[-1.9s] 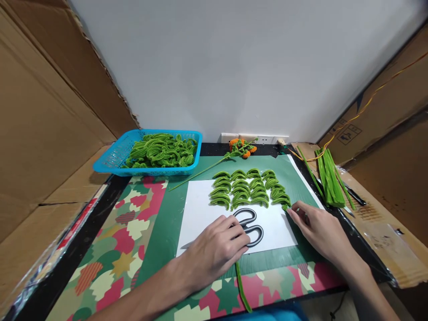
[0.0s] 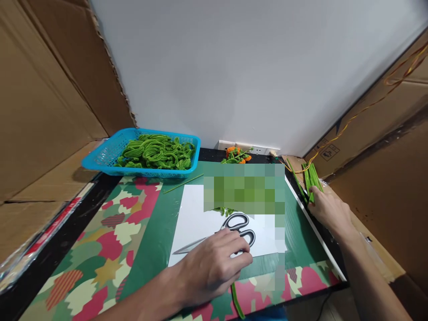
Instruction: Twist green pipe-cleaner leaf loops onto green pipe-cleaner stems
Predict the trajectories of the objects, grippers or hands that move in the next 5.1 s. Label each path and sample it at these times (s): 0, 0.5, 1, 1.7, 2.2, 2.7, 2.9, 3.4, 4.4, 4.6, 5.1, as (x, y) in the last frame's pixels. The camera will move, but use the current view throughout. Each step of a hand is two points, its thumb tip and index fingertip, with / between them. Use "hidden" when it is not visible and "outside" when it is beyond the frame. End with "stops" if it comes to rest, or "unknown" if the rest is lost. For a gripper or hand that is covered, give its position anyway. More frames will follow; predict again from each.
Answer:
long green pipe cleaner: (314, 183) (324, 181) (365, 131) (241, 194) (220, 169) (217, 187) (216, 190) (216, 194) (229, 222) (226, 223) (232, 224)
left hand: (239, 260)/(249, 266) (239, 268)/(246, 273) (241, 252)/(258, 239) (226, 211)/(235, 220) (232, 212)/(237, 212) (236, 218)/(222, 203) (240, 218)/(214, 190) (233, 211)/(227, 200) (230, 221)/(232, 212) (233, 219)/(234, 223) (242, 215)/(233, 242)
right hand: (312, 203)/(309, 196) (335, 175)/(330, 182) (341, 216)/(337, 211) (279, 177)/(274, 163) (256, 202)/(251, 192) (238, 235)/(234, 208) (234, 235)/(230, 212) (247, 221)/(236, 207) (250, 216)/(237, 214) (246, 214)/(237, 215) (242, 216)/(243, 220)

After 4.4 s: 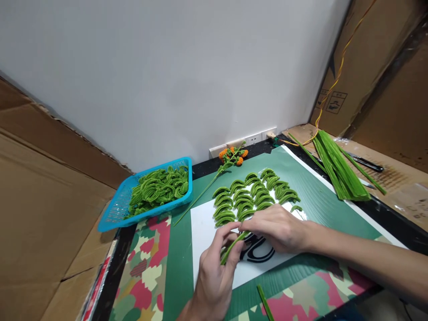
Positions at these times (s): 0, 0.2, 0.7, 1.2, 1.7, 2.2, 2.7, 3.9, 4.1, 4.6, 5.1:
long green pipe cleaner: (235, 243) (233, 244) (238, 246) (240, 251) (238, 249) (236, 246) (244, 256) (251, 238) (251, 232) (251, 225) (251, 229)
left hand: (238, 240)/(240, 227) (240, 237)/(245, 237) (245, 232)/(248, 261) (244, 233)/(254, 253) (244, 232)/(245, 262) (241, 229)/(244, 255) (251, 239)/(255, 270) (243, 232)/(244, 263) (241, 230)/(239, 261) (242, 230)/(232, 257) (237, 229)/(226, 260)
right hand: (255, 229)/(239, 232) (250, 228)/(242, 231) (243, 235)/(251, 234) (243, 232)/(246, 231) (256, 191)/(259, 199) (279, 161)/(270, 157) (247, 235)/(244, 246) (260, 219)/(245, 226) (262, 212)/(248, 222) (265, 207)/(256, 221) (269, 211)/(257, 222)

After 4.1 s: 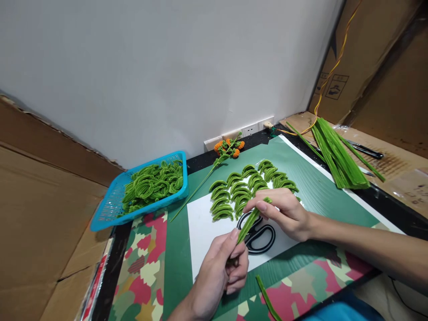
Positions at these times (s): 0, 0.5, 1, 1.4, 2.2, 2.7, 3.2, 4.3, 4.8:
long green pipe cleaner: (247, 226) (247, 220) (247, 223) (247, 219) (251, 212) (247, 211) (246, 211) (230, 225) (227, 225)
left hand: (237, 225)/(236, 255) (238, 225)/(229, 252) (233, 224)/(223, 255) (228, 220)/(224, 253) (230, 222)/(223, 254) (225, 220)/(218, 251) (227, 219)/(224, 252) (235, 224)/(238, 223) (233, 222)/(229, 222)
right hand: (259, 206)/(244, 216) (261, 200)/(253, 215) (266, 205)/(254, 216) (266, 198)/(254, 210) (269, 188)/(256, 204) (268, 187)/(257, 203) (265, 188)/(263, 209) (249, 230)/(251, 230) (250, 222)/(252, 224)

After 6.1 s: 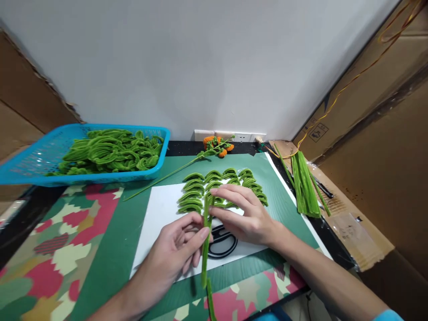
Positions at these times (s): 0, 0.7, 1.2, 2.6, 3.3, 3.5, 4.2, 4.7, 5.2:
long green pipe cleaner: (207, 237) (204, 238) (210, 224) (206, 204) (201, 214) (201, 211) (204, 213) (208, 221) (211, 226)
left hand: (215, 232)/(206, 231) (214, 229)/(198, 213) (216, 227)/(206, 222) (192, 206)/(197, 216) (203, 214)/(197, 216) (202, 213)/(195, 218) (205, 213)/(197, 224) (210, 219)/(202, 230) (211, 225)/(206, 232)
right hand: (224, 215)/(209, 212) (224, 230)/(205, 219) (231, 218)/(213, 204) (228, 217)/(210, 202) (229, 222)/(205, 212) (229, 221)/(205, 212) (227, 207)/(221, 197) (227, 217)/(227, 224) (220, 232)/(229, 243)

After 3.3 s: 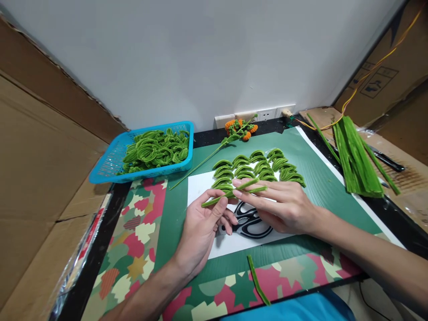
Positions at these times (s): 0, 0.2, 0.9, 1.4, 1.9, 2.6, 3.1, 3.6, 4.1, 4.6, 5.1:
long green pipe cleaner: (231, 194) (231, 192) (234, 194) (239, 201) (242, 205) (248, 218) (250, 220) (244, 211) (244, 208) (241, 210) (240, 216)
left hand: (233, 194)/(228, 197) (232, 194)/(226, 198) (234, 193)/(229, 203) (240, 199)/(234, 209) (242, 205)/(238, 211) (255, 218)/(245, 223) (258, 225)/(248, 224) (245, 207)/(244, 218) (247, 209)/(244, 209) (245, 210)/(245, 214) (242, 218)/(242, 237)
right hand: (260, 201)/(235, 192) (260, 200)/(235, 192) (256, 187)/(248, 178) (257, 197)/(258, 203) (252, 210)/(263, 221) (261, 219)/(269, 233) (256, 226)/(266, 237) (265, 218)/(250, 211) (260, 217)/(252, 214) (261, 222)/(247, 216) (257, 232)/(245, 223)

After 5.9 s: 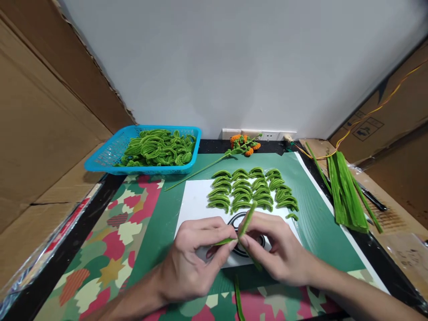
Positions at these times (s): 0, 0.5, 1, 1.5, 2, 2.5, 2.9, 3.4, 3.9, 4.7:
long green pipe cleaner: (238, 238) (237, 220) (239, 230) (239, 236) (239, 233) (237, 229) (237, 229) (240, 220) (251, 204) (241, 213)
left hand: (235, 240)/(240, 253) (240, 220)/(239, 220) (242, 231)/(241, 236) (233, 235)/(240, 245) (228, 236)/(240, 238) (237, 228)/(232, 250) (241, 232)/(233, 245) (239, 224)/(234, 222) (247, 231)/(245, 235) (228, 208)/(230, 222)
right hand: (242, 239)/(242, 247) (253, 222)/(243, 222) (259, 246)/(243, 239) (252, 248)/(238, 244) (238, 237)/(245, 243) (244, 231)/(244, 241) (240, 227)/(245, 238) (241, 220)/(249, 228) (255, 207)/(252, 205) (238, 219)/(243, 221)

